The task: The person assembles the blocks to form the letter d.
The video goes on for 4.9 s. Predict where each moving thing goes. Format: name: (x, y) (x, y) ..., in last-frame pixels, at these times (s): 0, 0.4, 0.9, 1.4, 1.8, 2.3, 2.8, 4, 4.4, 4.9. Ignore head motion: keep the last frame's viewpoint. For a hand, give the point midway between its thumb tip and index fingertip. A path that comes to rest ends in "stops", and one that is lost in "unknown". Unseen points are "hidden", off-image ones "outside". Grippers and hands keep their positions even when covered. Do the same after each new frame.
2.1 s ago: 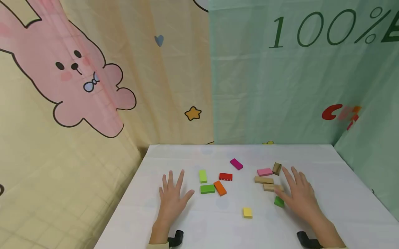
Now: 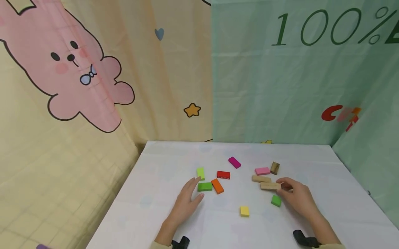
long wooden block: (270, 186) (268, 185) (267, 185) (266, 184) (264, 187) (261, 193) (259, 195) (253, 192) stops
left hand: (201, 186) (207, 187) (215, 188) (226, 188) (240, 194) (252, 200) (253, 202) stops
right hand: (276, 188) (274, 184) (273, 183) (272, 183) (270, 183) (264, 185) (261, 187) (254, 196) (258, 198) (258, 200)

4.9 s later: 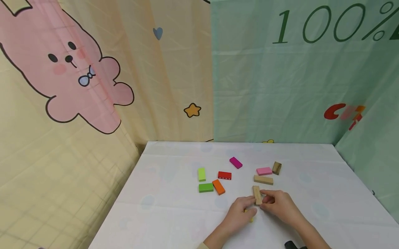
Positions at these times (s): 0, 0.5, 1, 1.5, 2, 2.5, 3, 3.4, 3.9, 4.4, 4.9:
long wooden block: (263, 180) (263, 180) (263, 180) (263, 180) (262, 179) (262, 179) (262, 180) (262, 180) (262, 180) (259, 173) (257, 172)
left hand: (257, 205) (257, 206) (253, 201) (255, 193) (254, 192) (256, 194) stops
right hand: (260, 200) (260, 202) (266, 193) (262, 178) (259, 175) (261, 179) (262, 180) (262, 181) (260, 177) (258, 171) (256, 171)

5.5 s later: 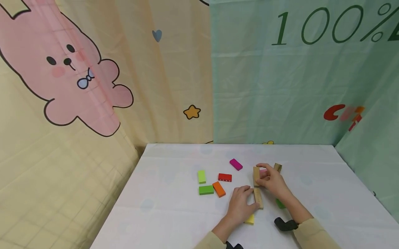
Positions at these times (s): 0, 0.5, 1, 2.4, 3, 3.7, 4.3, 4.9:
right hand: (256, 174) (256, 175) (256, 177) (255, 180) (258, 177) (265, 173) (267, 174) (267, 177)

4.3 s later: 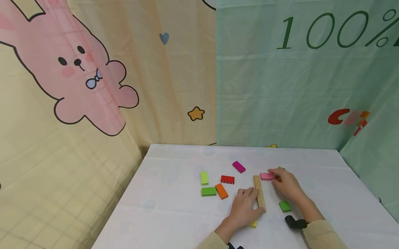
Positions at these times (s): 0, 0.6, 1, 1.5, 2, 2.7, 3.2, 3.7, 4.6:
light pink block: (267, 176) (268, 179) (268, 179) (267, 179) (267, 179) (267, 179) (271, 176) (268, 174) (261, 165)
right hand: (270, 177) (270, 180) (269, 181) (268, 181) (268, 180) (269, 177) (273, 170) (269, 168) (260, 159)

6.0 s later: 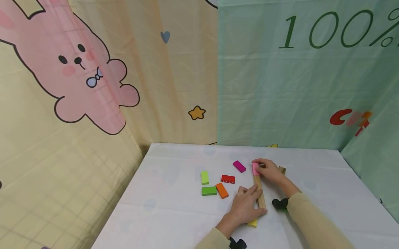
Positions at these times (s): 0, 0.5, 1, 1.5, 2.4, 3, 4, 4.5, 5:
right hand: (253, 166) (253, 168) (253, 168) (254, 165) (276, 162) (283, 166) (279, 171) (279, 171) (277, 168)

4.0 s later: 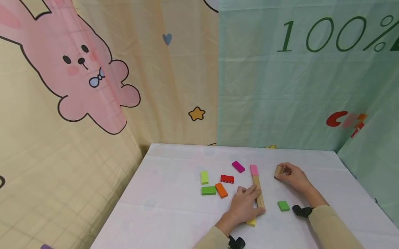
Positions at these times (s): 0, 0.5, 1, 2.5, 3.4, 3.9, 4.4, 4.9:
short brown wooden block: (279, 172) (278, 172) (277, 170) (267, 163) (258, 158) (254, 158) (252, 158) (252, 160)
green square block: (284, 205) (284, 205) (284, 205) (277, 205) stops
right hand: (277, 171) (277, 171) (276, 168) (267, 161) (258, 156) (254, 156) (252, 157) (251, 159)

